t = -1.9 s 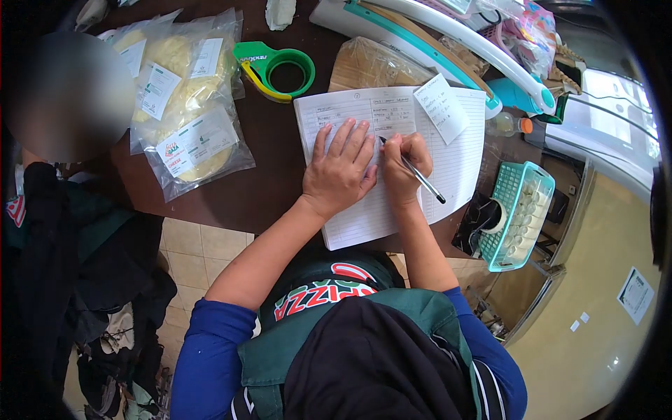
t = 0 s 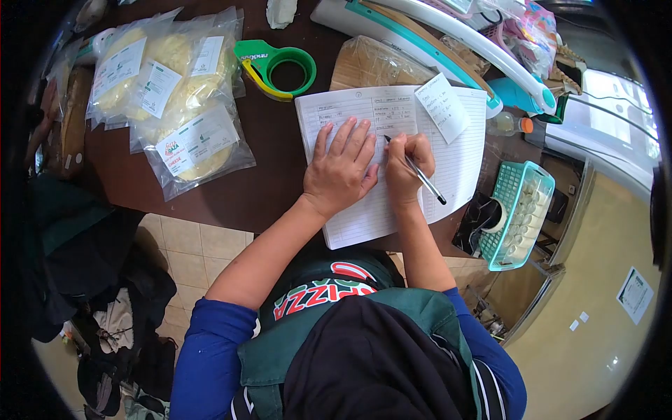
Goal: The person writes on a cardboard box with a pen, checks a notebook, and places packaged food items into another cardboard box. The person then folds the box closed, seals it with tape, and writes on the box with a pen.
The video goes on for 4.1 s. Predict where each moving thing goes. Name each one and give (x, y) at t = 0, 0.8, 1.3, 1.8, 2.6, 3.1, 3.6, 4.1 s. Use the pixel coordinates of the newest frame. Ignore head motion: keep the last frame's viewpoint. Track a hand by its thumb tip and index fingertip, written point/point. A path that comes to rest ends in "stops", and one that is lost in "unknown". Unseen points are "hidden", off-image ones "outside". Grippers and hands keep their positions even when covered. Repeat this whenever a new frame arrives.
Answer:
black and clear ballpoint pen: (416, 170) (420, 172) (435, 170) (441, 144) (389, 153) stops
notebook with red plaid cover: (391, 160) (391, 160) (391, 160) (396, 160) (372, 156) (370, 154) (368, 144) (367, 146)
right hand: (398, 136)/(403, 155) (402, 137)/(406, 156) (414, 132)/(417, 150) (423, 146)/(438, 155) (455, 170)/(454, 168) (457, 171)/(456, 168) (459, 163)/(455, 162) (457, 171)/(455, 165)

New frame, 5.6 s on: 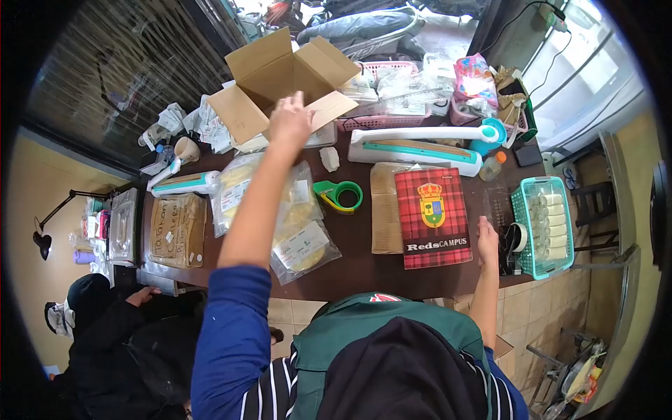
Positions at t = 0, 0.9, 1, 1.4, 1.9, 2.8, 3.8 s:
notebook with red plaid cover: (433, 217) (425, 209) (427, 210) (453, 215) (460, 218) (439, 213) (439, 213)
open brown cardboard box: (284, 92) (296, 254) (306, 265) (348, 285) (359, 272) (361, 273) (387, 269)
left hand: (314, 110)/(301, 99) (312, 314)/(306, 308) (318, 332)/(314, 325) (349, 352)/(345, 343) (366, 331)/(363, 324) (407, 327)/(393, 293) (474, 98)/(464, 99)
right hand: (481, 217)/(476, 222) (432, 215)/(451, 186) (392, 228)/(393, 199) (397, 242)/(396, 221) (466, 229)/(490, 214) (494, 163)/(502, 154) (461, 90)/(460, 89)

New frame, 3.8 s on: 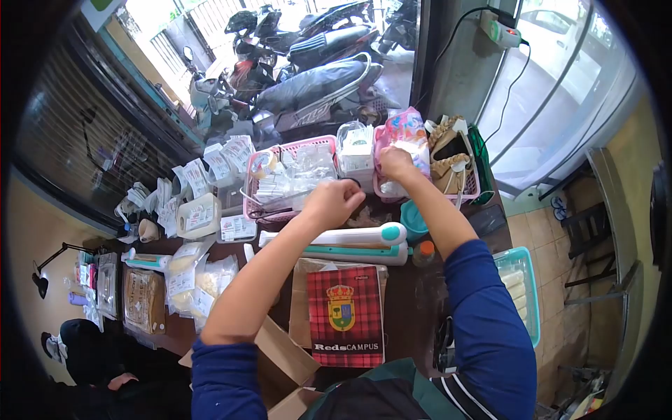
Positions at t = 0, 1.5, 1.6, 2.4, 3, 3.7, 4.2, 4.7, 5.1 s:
pink printed bag: (404, 139) (399, 127) (397, 125) (382, 145) (385, 144) (414, 126) (428, 138) (386, 134) (401, 132)
small bottle with orange cap: (423, 254) (423, 254) (423, 254) (423, 254) (461, 243) (400, 123) hidden hidden hidden
left hand: (363, 194)/(356, 195) (404, 132)/(382, 129) (397, 130)/(376, 125) (394, 162)/(378, 130) (377, 124)/(369, 128) (393, 93)/(388, 104) (405, 152)/(386, 137) (370, 146)/(373, 149) (404, 162)/(402, 149)
right hand: (383, 163)/(385, 160) (390, 149)/(389, 143) (388, 152)/(388, 143) (428, 245)/(436, 225) (482, 230)/(488, 212) (411, 116)/(412, 106) (453, 129)/(486, 121) (364, 141)/(395, 131) (414, 143)/(414, 127)

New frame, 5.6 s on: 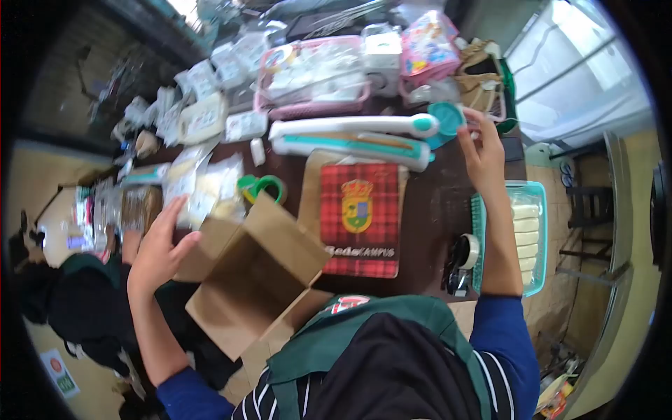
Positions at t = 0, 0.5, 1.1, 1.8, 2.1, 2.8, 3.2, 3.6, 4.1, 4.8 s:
open brown cardboard box: (252, 278) (252, 278) (247, 306) (245, 298) stops
bunch of bagged pizza bases: (184, 181) (184, 181) (184, 181) (205, 158) (185, 188) (151, 310) (242, 315) (252, 300) (196, 322) (196, 322)
bunch of bagged pizza bases: hidden (212, 188) (212, 188) (212, 188) (212, 188) (212, 188) (212, 188) (212, 188) (220, 182) (261, 158)
left hand: (196, 237)/(184, 195) (207, 306)/(169, 293) (197, 310)/(186, 284) (221, 351)/(222, 347) (198, 316)/(200, 310) (135, 279)/(153, 268) (219, 277)/(217, 255) (171, 291)/(170, 286) (196, 316)/(198, 315) (188, 310)/(190, 307)
right hand: (458, 130)/(465, 111) (362, 224)/(373, 198) (302, 292)/(301, 264) (216, 147)/(217, 149) (200, 200)/(210, 192) (152, 332)/(158, 331) (282, 330)/(289, 327) (273, 306)/(277, 298) (198, 219)/(206, 219) (256, 191)/(263, 180)

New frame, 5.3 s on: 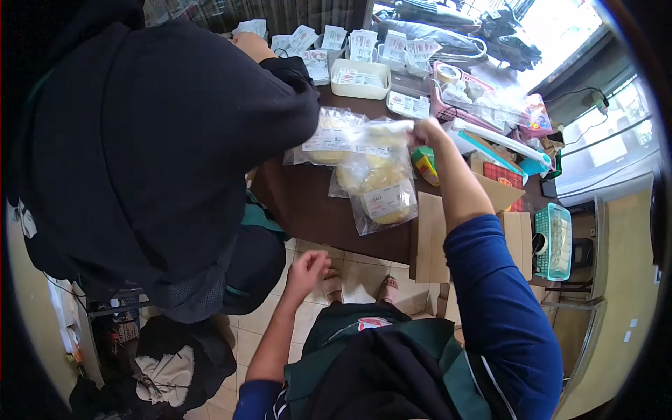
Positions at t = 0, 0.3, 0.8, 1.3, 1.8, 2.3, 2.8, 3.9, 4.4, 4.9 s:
bunch of bagged pizza bases: (380, 133) (396, 108) (445, 242) (441, 245) hidden hidden hidden hidden hidden hidden
bunch of bagged pizza bases: (328, 140) (328, 140) (328, 140) (328, 140) (329, 138) (351, 162) (332, 151) (492, 248) (467, 244) (466, 245)
bunch of bagged pizza bases: (385, 203) (385, 203) (385, 203) (385, 203) (385, 203) (385, 203) (385, 203) (385, 203) (385, 203) (379, 177)
left hand: (321, 255)/(326, 254) (347, 169)/(390, 175) (474, 214)/(466, 196) (391, 246)/(385, 234) (335, 301)/(329, 291) (334, 183)/(324, 178) (295, 148)/(291, 153) (475, 246)/(462, 244) (343, 178)/(335, 182) (341, 184)/(335, 189)
right hand: (403, 130)/(406, 138) (452, 109)/(456, 114) (506, 272)/(508, 270) (463, 256)/(456, 255) (380, 160)/(376, 156) (346, 134)/(346, 130) (352, 152)/(362, 152) (511, 238)/(522, 223) (454, 244)/(455, 224) (457, 240)/(457, 228)

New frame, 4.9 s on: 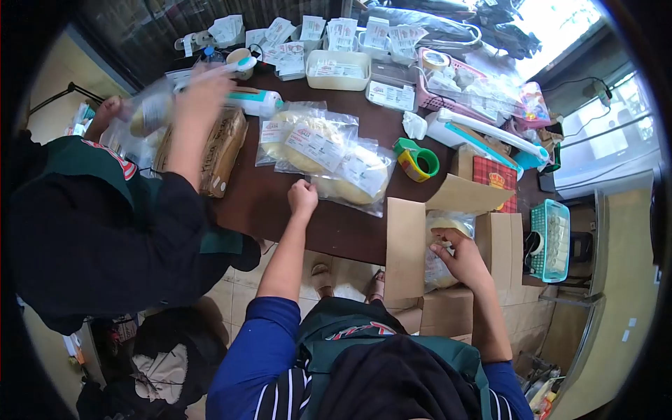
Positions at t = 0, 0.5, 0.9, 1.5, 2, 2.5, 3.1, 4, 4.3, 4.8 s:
bunch of bagged pizza bases: (355, 175) (479, 244) (532, 280) (454, 246) (456, 246) (456, 246) (456, 246) hidden hidden hidden
bunch of bagged pizza bases: (313, 143) (313, 143) (313, 143) (313, 143) (329, 144) (298, 150) (296, 170) (451, 239) (444, 242) (443, 238)
left hand: (316, 184)/(310, 189) (432, 165)/(428, 176) (501, 294)/(492, 302) (331, 198)/(322, 203) (291, 148)/(291, 156) (258, 160)/(259, 161) (300, 128)/(293, 147) (436, 278)/(425, 269) (457, 255)/(432, 227) (469, 274)/(460, 224)
right hand: (434, 248)/(436, 234) (483, 242)/(463, 236) (537, 246)/(507, 231) (438, 278)/(446, 239) (421, 276)/(429, 236) (425, 271)/(428, 237) (443, 265)/(442, 240) (509, 227)/(504, 224) (497, 222)/(505, 200) (470, 249)/(473, 220)

